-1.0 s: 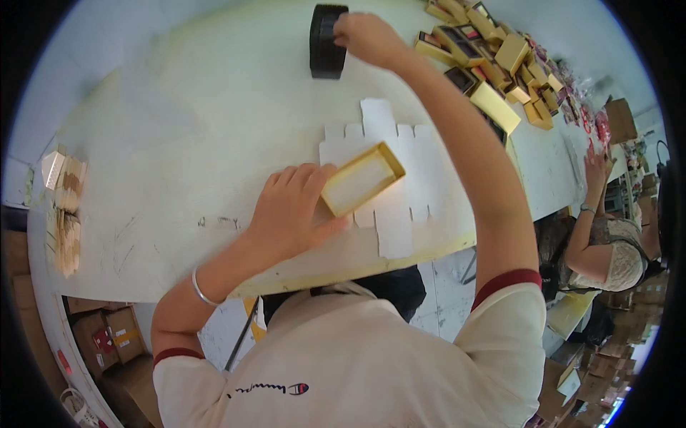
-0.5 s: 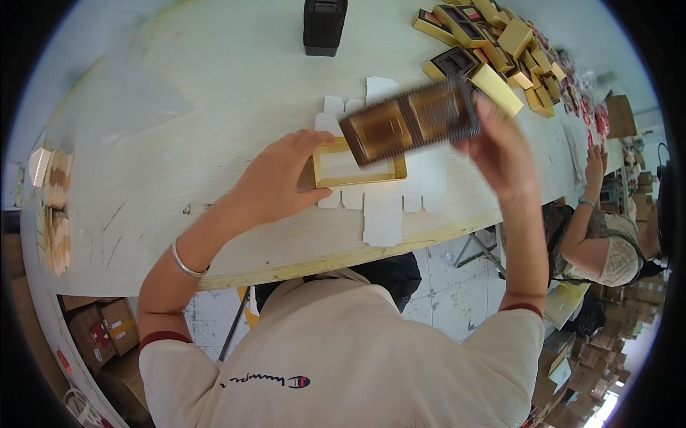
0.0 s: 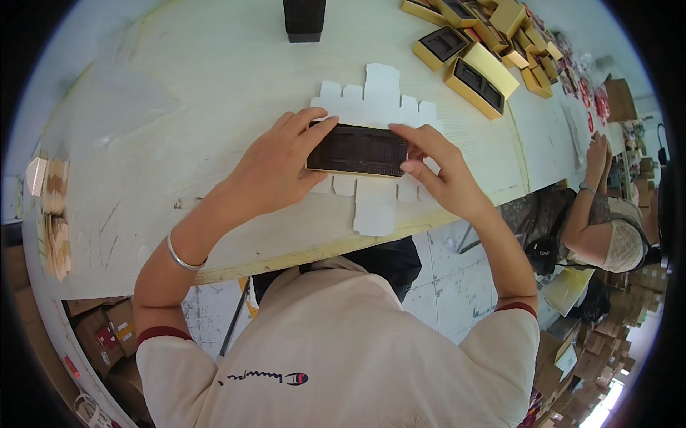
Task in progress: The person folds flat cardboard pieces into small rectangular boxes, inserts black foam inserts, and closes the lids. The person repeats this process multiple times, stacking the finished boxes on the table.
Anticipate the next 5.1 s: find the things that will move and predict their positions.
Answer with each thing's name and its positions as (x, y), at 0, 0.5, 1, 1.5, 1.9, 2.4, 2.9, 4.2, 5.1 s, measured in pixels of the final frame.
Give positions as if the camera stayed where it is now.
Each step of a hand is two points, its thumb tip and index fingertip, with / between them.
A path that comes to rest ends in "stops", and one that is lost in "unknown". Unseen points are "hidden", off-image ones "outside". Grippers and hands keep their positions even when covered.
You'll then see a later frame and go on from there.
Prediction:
gold cardboard box: (357, 156) (357, 155) (354, 153) (352, 151) (344, 150) (444, 56) (473, 46) stops
black plastic tray insert: (357, 149) (358, 149) (357, 149) (355, 147) (345, 144) (445, 45) (478, 40) stops
white and gold flat box blank: (376, 150) (372, 155) (372, 155) (373, 153) (372, 145) (369, 146) (378, 148) (346, 143) (374, 109)
left hand: (323, 180)/(332, 122) (347, 182)/(369, 123) (356, 178)/(367, 127) (356, 182)/(364, 121) (357, 168)/(357, 116) (317, 203)/(321, 148) (330, 226)/(336, 183) (348, 182)/(349, 164) (353, 140)/(349, 125)
right hand: (402, 166)/(394, 132) (389, 173)/(389, 158) (391, 159)/(389, 152) (381, 173)/(381, 160) (360, 224)/(366, 152) (462, 85)/(464, 48) (323, 5)/(318, 1) (383, 190)/(376, 170) (360, 212)/(361, 172)

